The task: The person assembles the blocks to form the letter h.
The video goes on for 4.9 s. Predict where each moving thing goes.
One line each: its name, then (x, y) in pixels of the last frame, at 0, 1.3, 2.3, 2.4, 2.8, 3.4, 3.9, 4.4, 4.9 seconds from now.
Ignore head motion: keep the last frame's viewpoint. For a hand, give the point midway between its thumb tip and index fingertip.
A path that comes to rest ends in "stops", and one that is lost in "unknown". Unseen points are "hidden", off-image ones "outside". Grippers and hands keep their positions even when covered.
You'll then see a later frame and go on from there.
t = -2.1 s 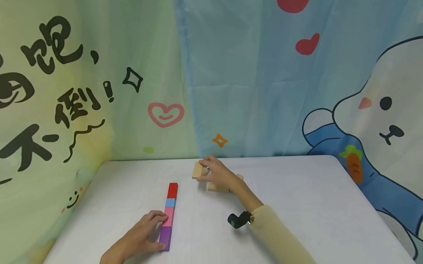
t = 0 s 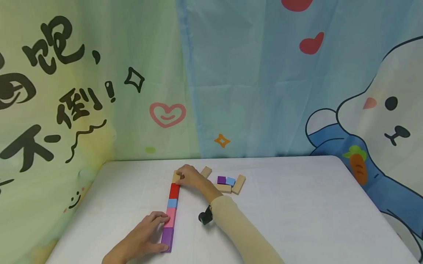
small light blue block: (231, 181) (231, 181) (230, 179) (230, 179) (230, 178) (215, 177) (190, 195) (183, 201) (181, 202)
right hand: (182, 176) (230, 192) (235, 179) (235, 178) (235, 177) (219, 176) (196, 194) (188, 200) (187, 201)

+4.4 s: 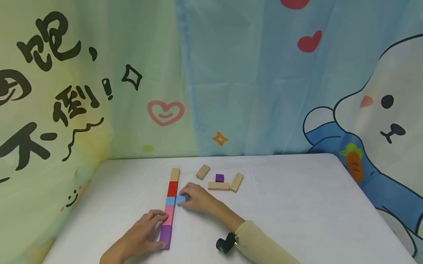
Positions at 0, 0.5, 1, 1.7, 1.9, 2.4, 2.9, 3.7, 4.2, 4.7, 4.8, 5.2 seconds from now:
short plain wooden block: (203, 172) (203, 172) (203, 172) (203, 172) (203, 172) (203, 172) (203, 172) (202, 172) (210, 195) stops
right hand: (186, 198) (185, 199) (184, 200) (193, 192) (200, 188) (209, 181) (218, 171) (210, 172) (216, 193) (219, 197) (218, 195) (215, 195)

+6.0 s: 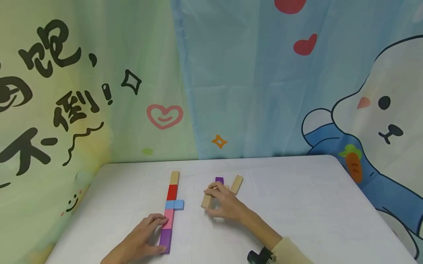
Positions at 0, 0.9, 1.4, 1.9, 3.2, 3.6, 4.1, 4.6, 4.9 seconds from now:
short plain wooden block: (207, 200) (209, 199) (194, 202) stops
right hand: (211, 199) (210, 199) (195, 202) (192, 202) (189, 203) (189, 201) (218, 179) (224, 178) (223, 178)

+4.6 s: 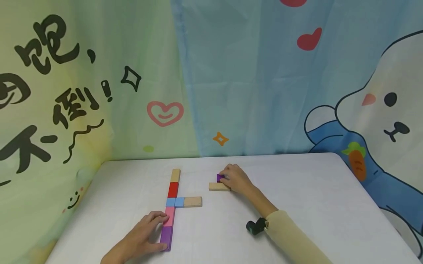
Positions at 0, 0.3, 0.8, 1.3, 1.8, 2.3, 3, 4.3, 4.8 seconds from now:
small purple block: (221, 178) (220, 177) (213, 187) (209, 199) stops
long plain wooden block: (238, 181) (238, 181) (238, 181) (238, 181) (238, 181) (238, 181) hidden (222, 197) (216, 207)
right hand: (225, 176) (225, 176) (217, 185) (213, 198) (211, 199) (210, 199) (230, 181) (226, 195) (220, 204)

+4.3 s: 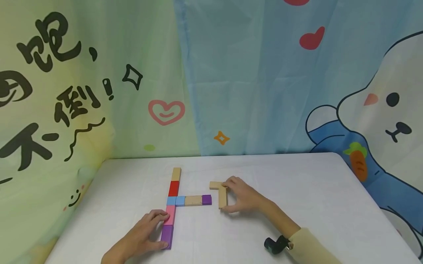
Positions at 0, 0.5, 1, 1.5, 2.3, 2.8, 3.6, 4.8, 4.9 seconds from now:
long plain wooden block: (223, 197) (217, 207) stops
right hand: (227, 194) (220, 203) (219, 204) (219, 204) (223, 188) (220, 184) (220, 183) (224, 184) (224, 184)

